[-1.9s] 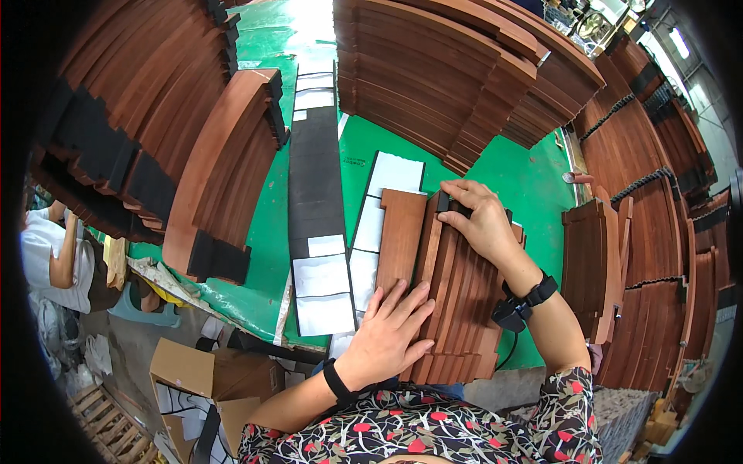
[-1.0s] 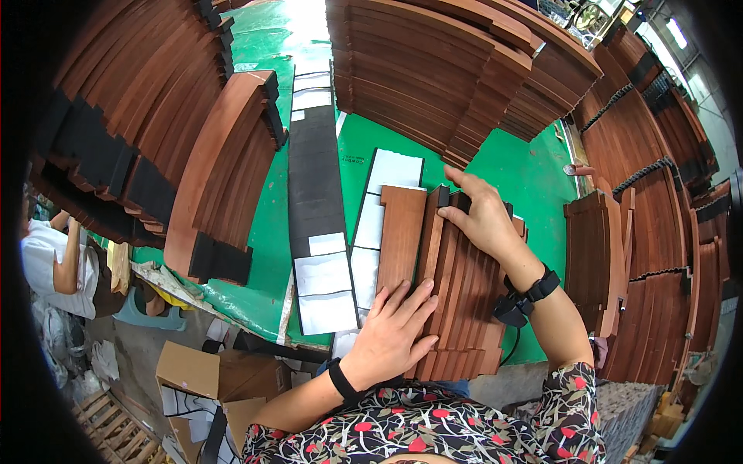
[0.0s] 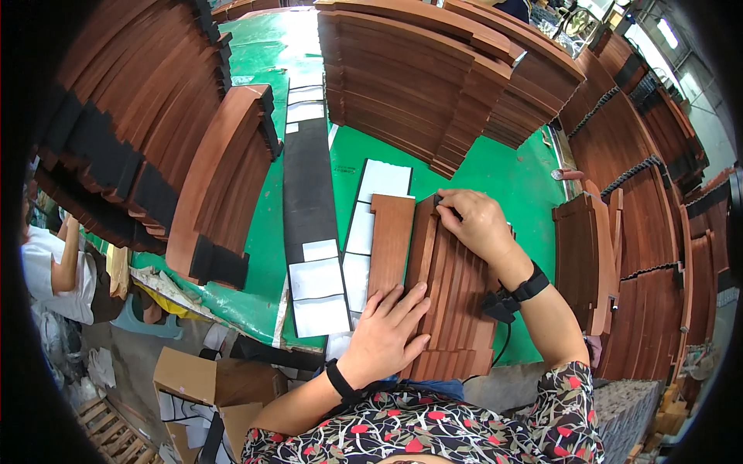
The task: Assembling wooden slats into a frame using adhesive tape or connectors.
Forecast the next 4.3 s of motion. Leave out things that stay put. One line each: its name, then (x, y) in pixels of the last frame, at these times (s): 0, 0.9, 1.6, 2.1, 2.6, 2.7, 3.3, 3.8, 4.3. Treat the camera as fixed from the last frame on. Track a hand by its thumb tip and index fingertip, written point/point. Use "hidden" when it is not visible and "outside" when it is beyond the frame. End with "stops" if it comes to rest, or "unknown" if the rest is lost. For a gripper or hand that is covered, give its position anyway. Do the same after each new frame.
right hand: (442, 207)/(447, 202) (441, 213)/(450, 202) (440, 214)/(449, 204) (441, 218)/(445, 208) (441, 215)/(443, 206) (443, 215)/(444, 207) (438, 242)/(434, 215) (342, 258)/(338, 234) (330, 257)/(330, 240)

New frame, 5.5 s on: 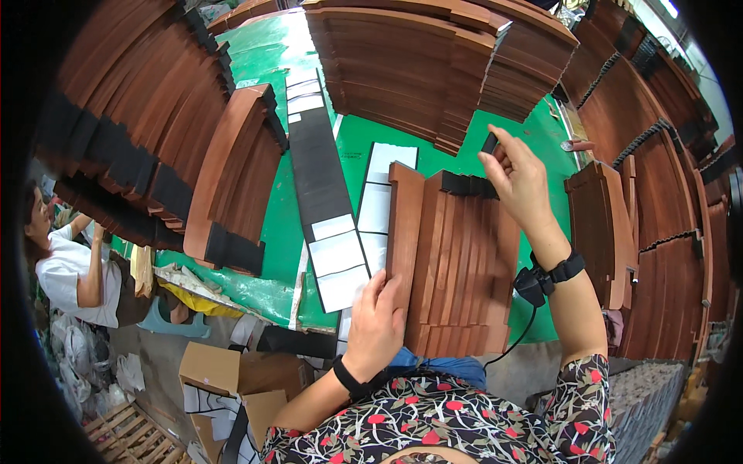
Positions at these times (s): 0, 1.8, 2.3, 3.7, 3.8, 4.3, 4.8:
single curved wooden slat: (403, 244) (422, 238) (421, 238) (416, 236) (417, 237) (406, 255) (406, 255)
small black foam pad: (490, 144) (436, 174) (433, 175) (420, 177) (424, 180) (418, 174) (418, 174)
left hand: (398, 313)/(396, 278) (412, 321)/(420, 298) (410, 320)/(417, 299) (412, 318)/(415, 294) (415, 317)/(413, 289) (377, 311)/(370, 283) (338, 302)/(330, 279)
right hand: (479, 158)/(488, 128) (437, 189)/(440, 159) (436, 190)/(442, 158) (435, 186)/(425, 159) (437, 191)/(428, 159) (480, 291)/(467, 254) (414, 417)/(394, 396)

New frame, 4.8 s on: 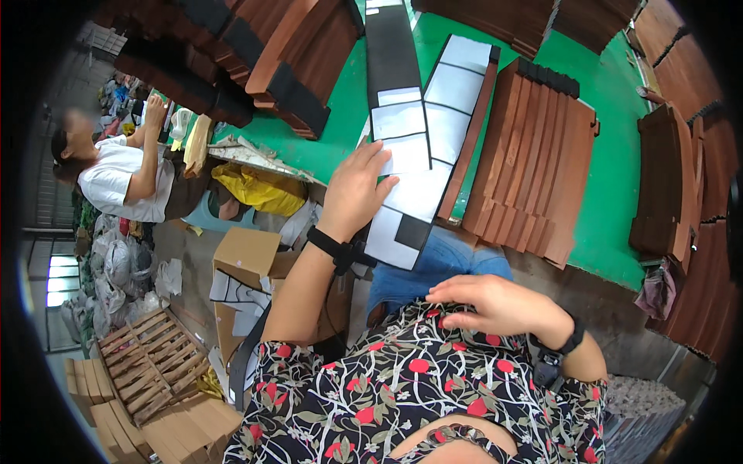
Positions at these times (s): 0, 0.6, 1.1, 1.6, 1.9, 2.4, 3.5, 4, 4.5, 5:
white backing strip with black grid: (442, 137) (424, 150) (417, 165) (424, 178) (415, 174) (414, 175) (427, 135) stops
small black foam pad: hidden hidden hidden (428, 260) (422, 256) (423, 257) (575, 274) (560, 264) (568, 246) (559, 248)
left hand: (395, 181)/(391, 155) (322, 165)/(320, 156) (384, 226)/(394, 216) (412, 251)/(419, 234) (415, 244)/(416, 232) (404, 236)/(407, 226) (446, 247)/(464, 218) (518, 258)/(537, 233) (528, 258)/(543, 235) (526, 260)/(541, 240)
right hand: (449, 324)/(433, 293) (412, 262)/(404, 234) (418, 264)/(416, 254) (424, 276)/(424, 237) (420, 274)/(422, 241) (418, 275)/(425, 238) (561, 279)/(587, 255) (547, 274)/(567, 249) (561, 253)/(572, 224) (542, 261)/(571, 223)

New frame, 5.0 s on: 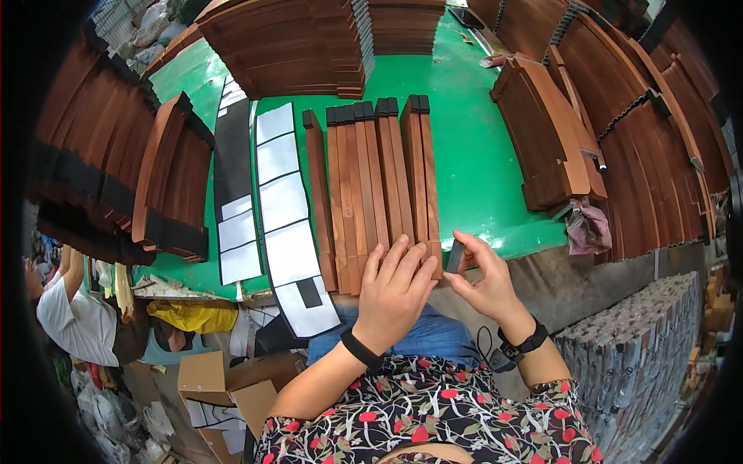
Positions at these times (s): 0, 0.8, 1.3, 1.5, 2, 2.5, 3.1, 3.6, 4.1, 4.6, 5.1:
small black foam pad: (455, 256) (465, 257) (440, 258) (442, 258) (444, 258) (440, 257) (440, 257) (441, 258) (439, 265) (439, 261) (439, 256)
left hand: (429, 284)/(431, 260) (434, 283)/(432, 253) (432, 280)/(425, 245) (433, 280)/(425, 243) (433, 281)/(426, 242) (431, 281)/(426, 243) (429, 282)/(431, 246) (429, 281)/(437, 252) (434, 281)/(435, 252) (438, 287)/(438, 250) (305, 293)/(279, 287)
right hand: (445, 276)/(455, 228) (452, 281)/(459, 237) (440, 289)/(438, 234) (441, 288)/(439, 232) (442, 289)/(441, 234) (439, 288)/(438, 233) (437, 288)/(437, 233) (440, 286)/(441, 227) (440, 295)/(441, 252) (445, 272)/(447, 257) (371, 307)/(351, 284)

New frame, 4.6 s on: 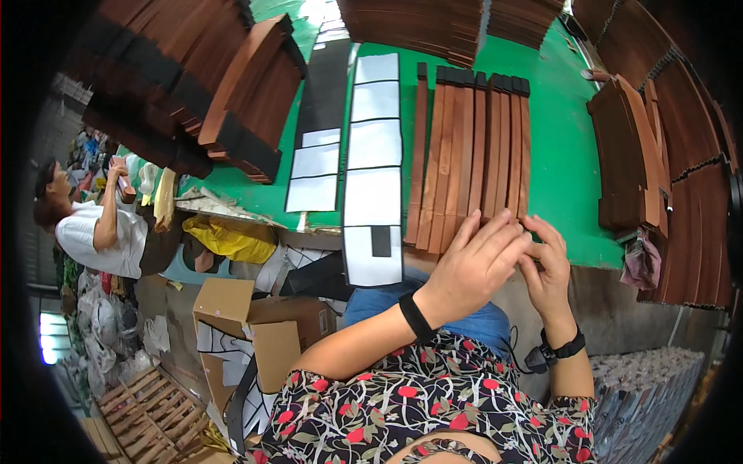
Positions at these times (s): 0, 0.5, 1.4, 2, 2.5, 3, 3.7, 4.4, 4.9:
small black foam pad: (385, 240) (385, 240) (372, 242) (518, 235) (521, 238) (513, 235) stops
left hand: (506, 269)/(521, 232) (368, 241)/(342, 229) (362, 234)/(362, 218) (406, 265)/(398, 225) (494, 262)/(500, 218) stops
right hand: (513, 257)/(520, 244) (441, 270)/(433, 241) (382, 259)/(372, 228) (515, 257)/(527, 207) (519, 263)/(527, 215) (514, 260)/(520, 212) stops

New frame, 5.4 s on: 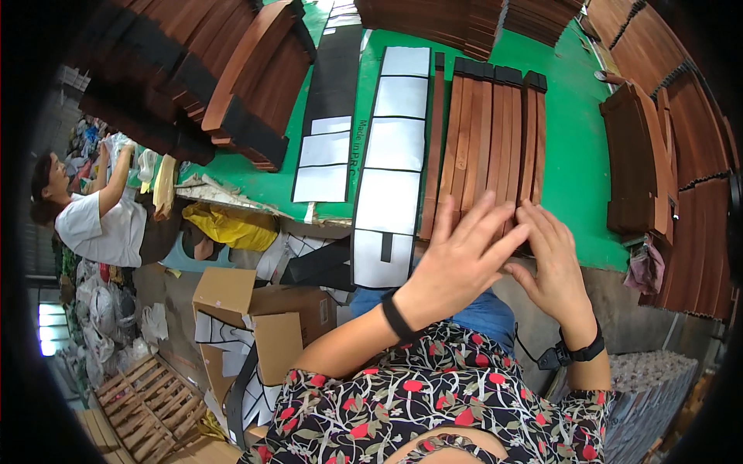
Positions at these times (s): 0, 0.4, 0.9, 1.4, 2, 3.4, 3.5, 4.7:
white backing strip with black grid: (391, 165) (383, 164) (379, 170) (352, 171) (306, 213) (242, 323) (229, 330) hidden
small black foam pad: (387, 247) (387, 247) (391, 250) (397, 239) (532, 251) (556, 223) (569, 218) (513, 245)
left hand: (492, 270)/(514, 223) (352, 254)/(334, 232) (370, 235)/(374, 225) (372, 254)/(372, 239) (308, 301)/(300, 299) (262, 342)/(257, 345) (244, 351)/(238, 355) (486, 265)/(496, 219)
right hand: (511, 268)/(525, 208) (503, 257)/(530, 195) (403, 276)/(400, 239) (405, 254)/(408, 234) (526, 261)/(535, 239) (547, 245)/(560, 208) (554, 241)/(575, 197) (497, 273)/(520, 223)

